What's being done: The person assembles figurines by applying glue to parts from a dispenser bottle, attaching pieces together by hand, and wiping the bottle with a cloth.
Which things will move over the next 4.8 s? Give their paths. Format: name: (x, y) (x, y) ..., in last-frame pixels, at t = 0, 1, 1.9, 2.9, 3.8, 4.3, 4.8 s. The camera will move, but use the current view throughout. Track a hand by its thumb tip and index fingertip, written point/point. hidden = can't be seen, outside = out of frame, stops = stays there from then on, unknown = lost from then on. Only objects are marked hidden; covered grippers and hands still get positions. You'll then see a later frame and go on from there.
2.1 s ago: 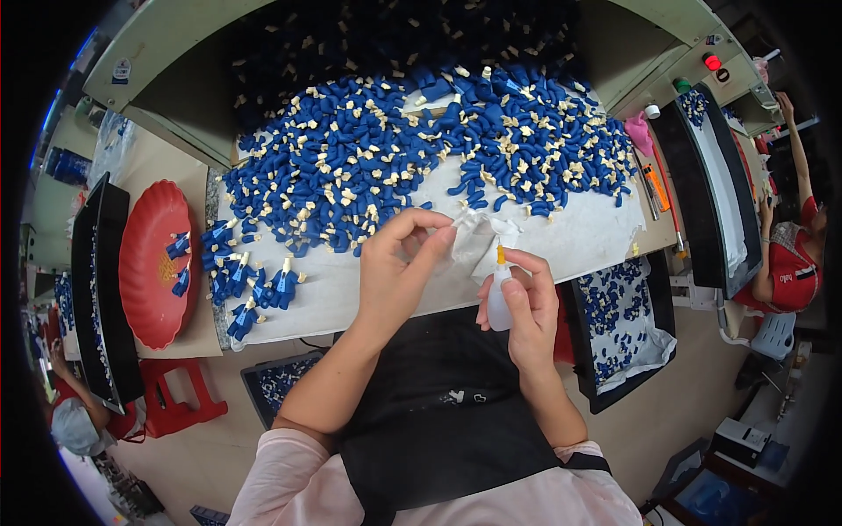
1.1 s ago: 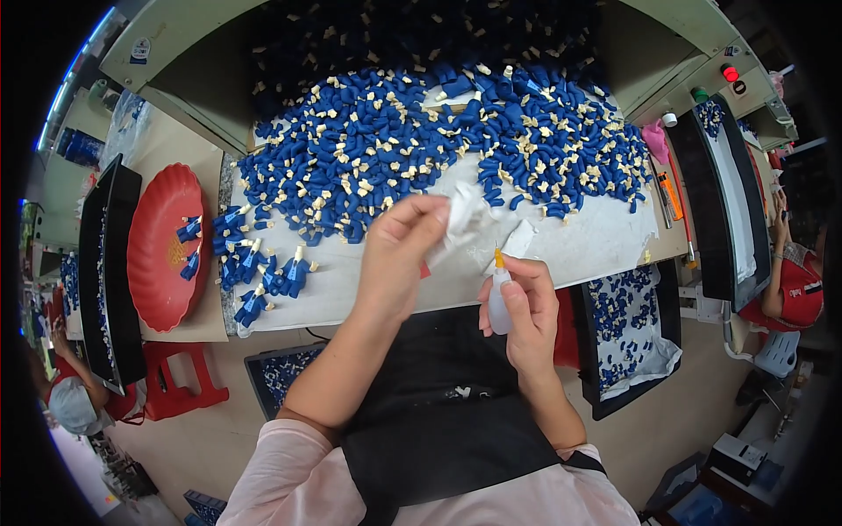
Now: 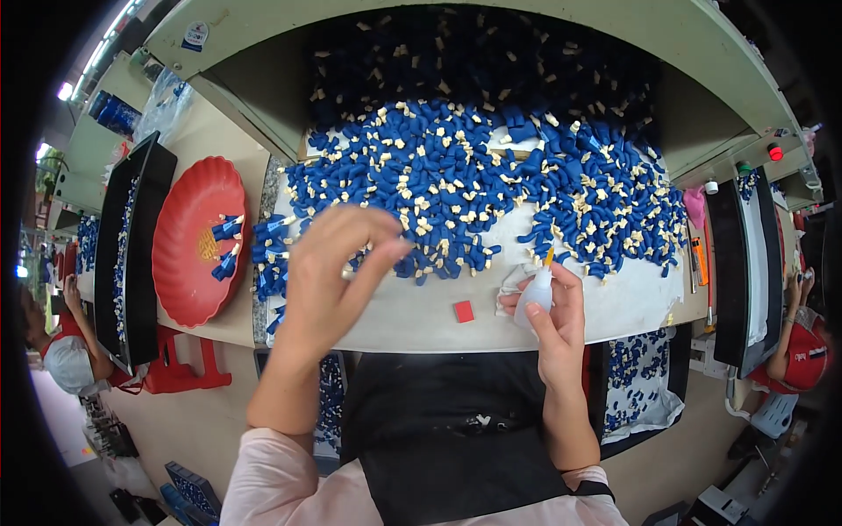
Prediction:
translucent glue bottle with yellow nozzle: (534, 297) (557, 328) (559, 385) (546, 388) (537, 394) stops
blue figurine body with cream neck: hidden (502, 202) (492, 334) (492, 330) (483, 319) (493, 332) (492, 331)
left hand: (400, 246)/(389, 243) (523, 242)/(510, 170) (478, 336)/(493, 284) (480, 335)/(491, 285) (475, 327)/(484, 277) (479, 332)/(497, 287) (479, 332)/(499, 286)
right hand: (531, 304)/(545, 266) (558, 340)/(568, 306) (520, 398)/(584, 378) (506, 404)/(563, 387) (499, 408)/(549, 391) (505, 406)/(557, 389) (498, 408)/(553, 394)

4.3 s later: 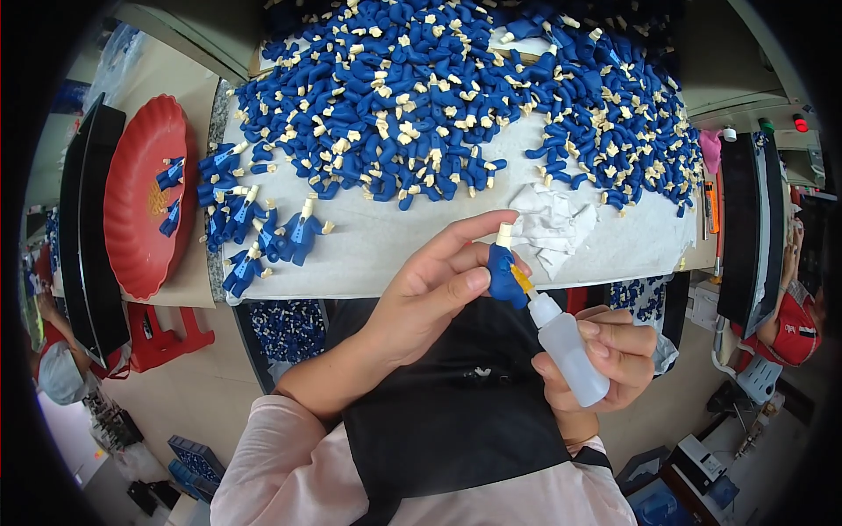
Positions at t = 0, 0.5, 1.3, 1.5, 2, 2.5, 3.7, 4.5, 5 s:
translucent glue bottle with yellow nozzle: (567, 350) (563, 353) (562, 353) (564, 353) (594, 345) (522, 186) (600, 329) (575, 346) (541, 377)
blue figurine body with cream neck: (504, 271) (503, 269) (500, 265) (499, 265) (483, 252) (407, 238) (521, 282) (516, 283) (510, 293)
blue figurine arm with cream hand: hidden hidden hidden hidden hidden hidden (544, 289) (530, 291) (507, 302)
left hand: (488, 272)/(505, 213) (489, 272)/(507, 211) (486, 269)/(504, 211) (486, 267)/(503, 209) (465, 256)/(480, 196) (386, 245)/(399, 184) (509, 287)/(521, 228) (503, 295)/(521, 235) (507, 316)/(526, 257)
right hand: (522, 366)/(591, 348) (514, 369)/(584, 354) (520, 363)/(588, 351) (521, 363)/(590, 350) (546, 357)/(618, 338) (516, 184)/(525, 163) (532, 306)/(552, 285) (523, 299)/(543, 284) (513, 318)/(526, 314)

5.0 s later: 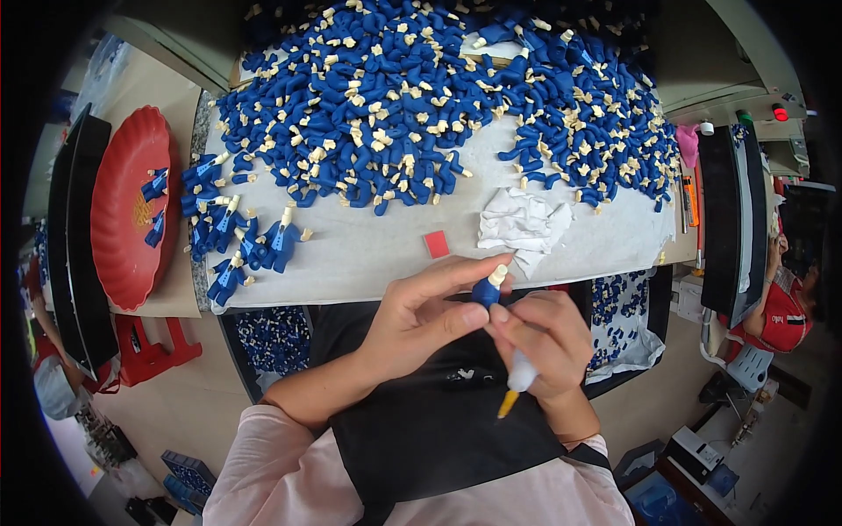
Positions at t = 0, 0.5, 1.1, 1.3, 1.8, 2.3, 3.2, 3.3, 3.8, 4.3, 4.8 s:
translucent glue bottle with yellow nozzle: (521, 373) (509, 384) (501, 388) (503, 388) (519, 354) (515, 355) (556, 322) (567, 315) (558, 372) (545, 369) (548, 365)
blue figurine body with cream neck: (487, 292) (485, 307) (477, 306) (478, 307) (479, 301) (480, 292) (464, 274) (465, 276) (472, 295) stops
blue figurine arm with cream hand: (484, 301) (474, 319) (461, 316) (463, 316) (485, 311) (470, 302) hidden hidden hidden hidden hidden
left hand: (484, 315)/(501, 257) (470, 324)/(493, 278) (444, 295)/(483, 265) (444, 297)/(485, 267) (475, 320)/(485, 272) (466, 305)/(484, 261) (445, 259)/(462, 226) (446, 259)/(466, 224) (459, 279)/(489, 244) stops
right hand: (491, 317)/(502, 312) (475, 342)/(496, 332) (462, 341)/(485, 334) (462, 345)/(484, 338) (474, 317)/(500, 314) (471, 318)/(497, 315) (533, 334)/(569, 295) (545, 335)/(575, 303) (508, 392)/(577, 365) (494, 389)/(559, 367) (498, 383)/(562, 363)

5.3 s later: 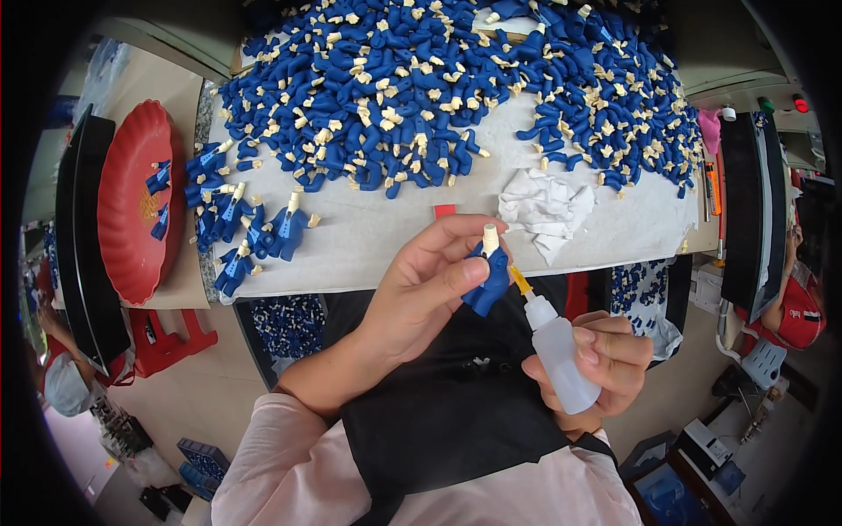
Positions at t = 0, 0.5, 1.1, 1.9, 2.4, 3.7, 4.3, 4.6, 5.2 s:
translucent glue bottle with yellow nozzle: (562, 358) (555, 362) (652, 292) (654, 236) (594, 307) (579, 326) (562, 319) (568, 314) (625, 323)
blue figurine body with cream neck: (488, 277) (489, 270) (472, 261) (520, 268) (514, 274) (514, 284) (514, 275) (518, 273) (500, 279)
blue figurine arm with cream hand: hidden (468, 249) hidden hidden (495, 270) hidden (491, 277) (495, 274) hidden
blue figurine arm with cream hand: hidden hidden hidden (619, 206) (537, 272) (536, 290) (533, 280) (537, 276) (514, 243)
left hand: (480, 262)/(494, 220) (482, 269)/(494, 228) (453, 250)/(470, 210) (502, 267)/(512, 230) (510, 291)/(519, 256) (510, 296)/(517, 271) (511, 286)/(514, 254) (516, 282)/(520, 253) (491, 245)/(538, 243)
right hand: (512, 371)/(577, 356) (505, 374)/(570, 359) (630, 293)/(672, 271) (622, 219)/(629, 211) (542, 289)/(553, 276) (534, 314)/(544, 288) (536, 293)/(540, 279) (532, 297)/(543, 277) (580, 300)/(609, 256)

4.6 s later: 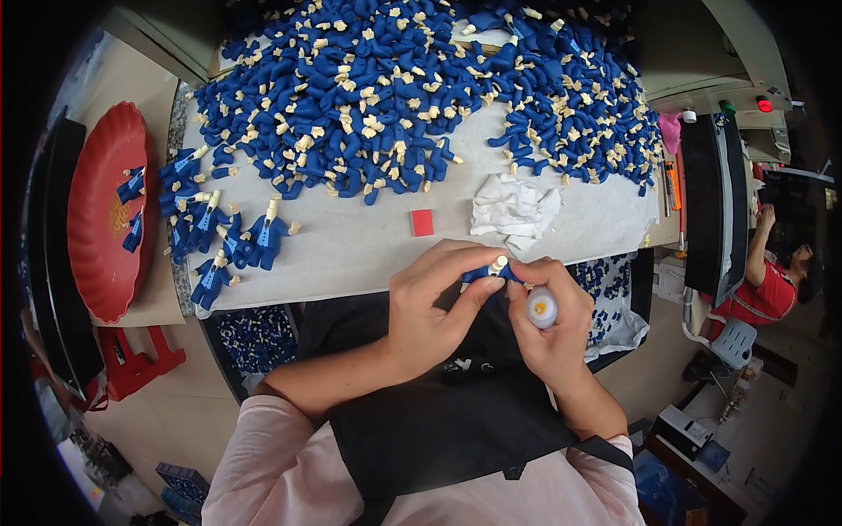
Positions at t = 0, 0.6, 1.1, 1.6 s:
translucent glue bottle with yellow nozzle: (542, 308) (597, 312) (576, 317) (553, 316)
blue figurine body with cream neck: (493, 272) (477, 279) (501, 278) (493, 281)
blue figurine arm with cream hand: (510, 275) (489, 244) (517, 288) (505, 278)
left hand: (491, 281)/(495, 254) (467, 247)/(511, 244) (490, 286)/(493, 249) (484, 284)/(488, 268)
right hand: (507, 295)/(517, 275) (553, 294)/(578, 252) (522, 308)/(545, 278) (508, 293)/(522, 278)

